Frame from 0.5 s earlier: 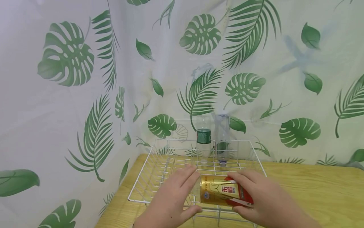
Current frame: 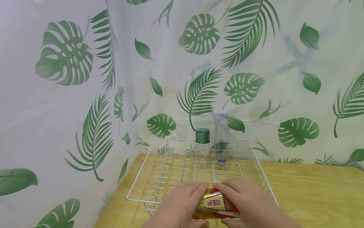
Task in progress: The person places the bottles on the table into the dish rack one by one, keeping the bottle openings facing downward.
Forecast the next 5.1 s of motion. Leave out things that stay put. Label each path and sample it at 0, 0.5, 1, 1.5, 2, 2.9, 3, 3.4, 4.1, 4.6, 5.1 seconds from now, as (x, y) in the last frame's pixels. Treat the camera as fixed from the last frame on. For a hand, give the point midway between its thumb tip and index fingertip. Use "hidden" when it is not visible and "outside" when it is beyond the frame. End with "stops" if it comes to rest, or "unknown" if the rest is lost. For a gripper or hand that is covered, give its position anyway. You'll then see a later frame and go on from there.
plastic bottle with red and gold label: (212, 203) (212, 203) (216, 195) (215, 193) (220, 202) (225, 199) (225, 199) (228, 197) (233, 194) (242, 169) (247, 140)
left hand: (213, 196) (212, 197) (213, 194) (215, 191) (222, 200) (194, 171) (185, 165) (161, 158) (152, 162) stops
right hand: (220, 196) (217, 195) (232, 172) (229, 166) (219, 178) (224, 175) (225, 175) (228, 172) (235, 168) (245, 143) (247, 120)

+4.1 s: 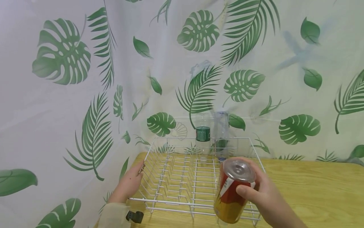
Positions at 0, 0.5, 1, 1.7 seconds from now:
plastic bottle with red and gold label: (233, 192) (242, 167) (247, 138) (241, 138)
right hand: (235, 166) (246, 141) (247, 118) (243, 120)

